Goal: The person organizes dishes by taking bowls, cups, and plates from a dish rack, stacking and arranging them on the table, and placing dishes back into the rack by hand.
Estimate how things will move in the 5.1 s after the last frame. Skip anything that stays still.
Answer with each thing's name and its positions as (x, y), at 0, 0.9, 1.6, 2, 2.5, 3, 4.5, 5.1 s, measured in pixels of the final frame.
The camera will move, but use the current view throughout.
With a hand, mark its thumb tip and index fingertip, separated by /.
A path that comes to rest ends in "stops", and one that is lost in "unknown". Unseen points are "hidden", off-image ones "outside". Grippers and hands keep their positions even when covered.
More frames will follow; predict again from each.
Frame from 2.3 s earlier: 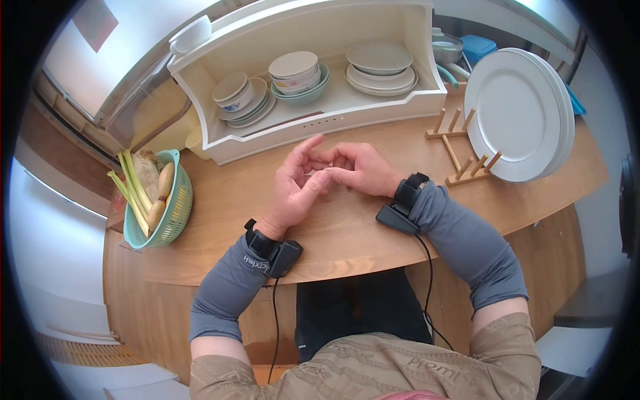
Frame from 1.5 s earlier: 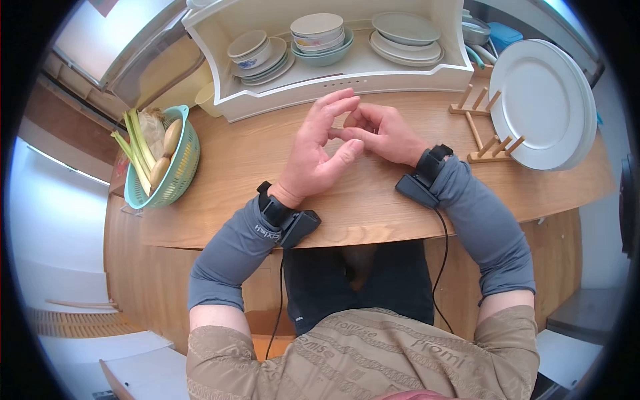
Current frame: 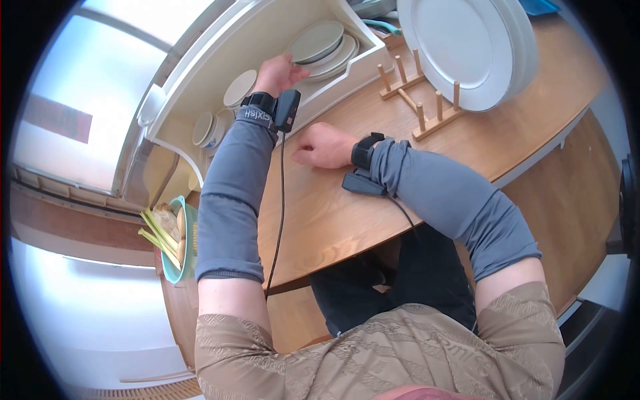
pale blue shallow bowl: (315, 42) (318, 38) (257, 160) (275, 171) (281, 176) stops
white bowl: (322, 57) (326, 53) (284, 172) (303, 185) hidden hidden (296, 209) (294, 213)
left hand: (289, 53)/(290, 59) (298, 52)/(301, 53) (240, 174)/(247, 165) (254, 183)/(259, 168) (255, 182)/(263, 172) (237, 175)/(263, 169) (253, 179)/(265, 172) (254, 179)/(265, 171)
right hand: (297, 157)/(305, 156) (297, 156)/(304, 155) (299, 96)/(297, 123) (286, 119)/(296, 141) (286, 129)/(303, 148) (290, 148)/(298, 148) (292, 141)/(292, 143) (288, 135)/(303, 152)

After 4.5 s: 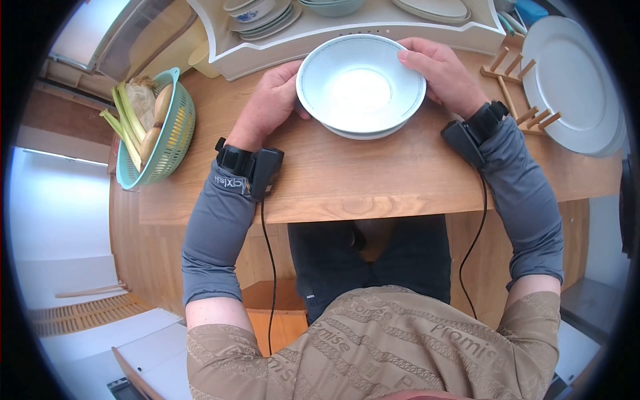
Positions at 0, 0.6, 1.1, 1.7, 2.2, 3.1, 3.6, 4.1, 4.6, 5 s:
pale blue shallow bowl: (361, 83) (364, 85) (365, 85) (367, 87) (362, 100) stops
white bowl: (364, 133) (359, 137) (362, 138) (363, 141) (361, 155) stops
left hand: (312, 69)/(326, 70) (312, 70)/(325, 68) (311, 73)/(325, 70) (311, 70)/(324, 64) (312, 88)/(324, 82) (303, 76)/(315, 79) stops
right hand: (401, 52)/(388, 54) (402, 42)/(398, 72) (412, 34)/(408, 75) (415, 30)/(400, 67) (407, 38)/(410, 85) (414, 38)/(399, 61) unknown

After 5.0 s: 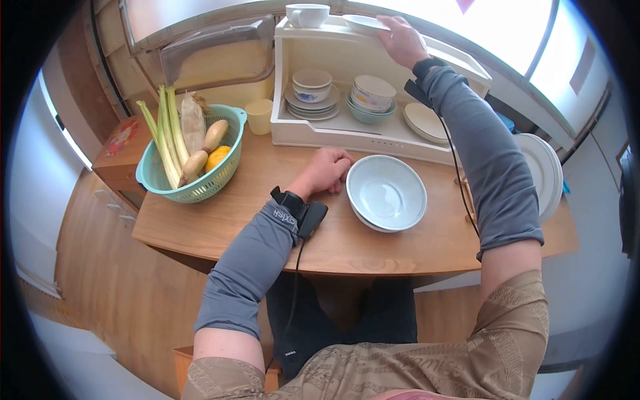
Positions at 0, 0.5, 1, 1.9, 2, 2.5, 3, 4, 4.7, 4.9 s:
stack of white plates: (425, 123) (425, 123) (419, 119) (422, 121) (423, 120) (421, 119) (418, 116) (435, 112) (454, 141) (455, 153)
small white dish: (365, 23) (377, 30) (377, 30) (377, 30) (377, 30) (377, 30) (377, 30) (377, 30) hidden hidden
left hand: (349, 161)/(354, 167) (351, 161)/(355, 167) (351, 162)/(355, 168) (350, 162)/(354, 167) (351, 161)/(355, 167) (352, 161)/(356, 167) (353, 159)/(356, 166) (350, 159)/(354, 166) (364, 185)/(373, 173) (358, 183)/(370, 167)
right hand: (381, 28)/(380, 20) (424, 128)/(428, 126) (425, 136)/(427, 131) (442, 126)/(446, 130) (443, 129)/(446, 135) (438, 128)/(443, 132) (437, 126)/(437, 124) (453, 125)/(453, 121) (483, 143)/(475, 146) (483, 147)/(477, 153)

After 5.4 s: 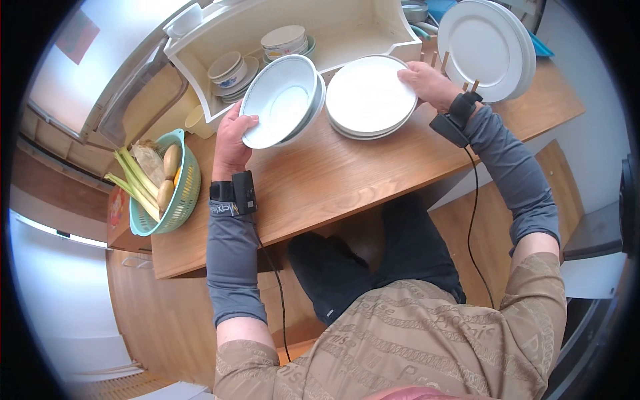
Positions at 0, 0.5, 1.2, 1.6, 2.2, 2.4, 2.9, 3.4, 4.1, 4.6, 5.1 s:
pale blue shallow bowl: (279, 101) (294, 105) (309, 113) (315, 109) (311, 112) stops
white bowl: (307, 119) (324, 130) (322, 150) (325, 146) (321, 151) stops
stack of white plates: (371, 96) (345, 117) (328, 149) stops
left hand: (253, 118)/(260, 94) (263, 118)/(269, 96) (276, 122)/(281, 103) (282, 110)/(286, 106) (277, 119)/(281, 119) (276, 121)/(281, 121) (278, 123)/(286, 124) (274, 126)/(281, 126) (269, 119)/(271, 121) stops
right hand: (399, 72)/(395, 83) (357, 89)/(353, 99) (346, 80)/(347, 100) (347, 81)/(351, 102) (353, 88)/(350, 102) (353, 88)/(345, 94) (355, 88)/(347, 89) (349, 90)/(343, 93) (353, 91)/(348, 94) stops

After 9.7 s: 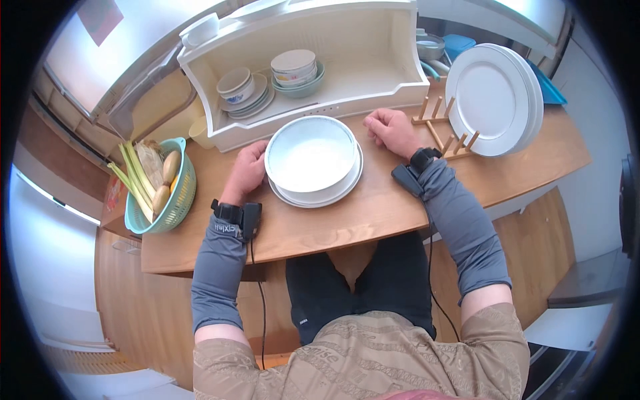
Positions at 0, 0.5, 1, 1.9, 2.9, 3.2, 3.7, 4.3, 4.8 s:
pale blue shallow bowl: (311, 153) (311, 153) (316, 151) (289, 126) (238, 165) stops
white bowl: (315, 194) (315, 194) (315, 194) (315, 194) (315, 194) (315, 194) (315, 194) (315, 194) (319, 156)
stack of white plates: (319, 191) (319, 191) (319, 191) (319, 191) (319, 191) (319, 191) (319, 191) (319, 191) (317, 178)
left hand: (273, 146)/(281, 145) (261, 155)/(267, 132) (287, 190)/(290, 162) (264, 150)/(261, 143) (221, 183)/(216, 179) (226, 190)/(219, 183) (225, 192)/(220, 183) (203, 178)/(205, 174) (215, 179)/(215, 176)
right hand: (367, 119)/(368, 127) (366, 124)/(367, 129) (365, 125)/(367, 133) (364, 128)/(365, 135) (363, 126)/(365, 133) (363, 126)/(365, 132) (363, 127)/(367, 135) (358, 143)/(349, 142) (357, 146)/(349, 143)

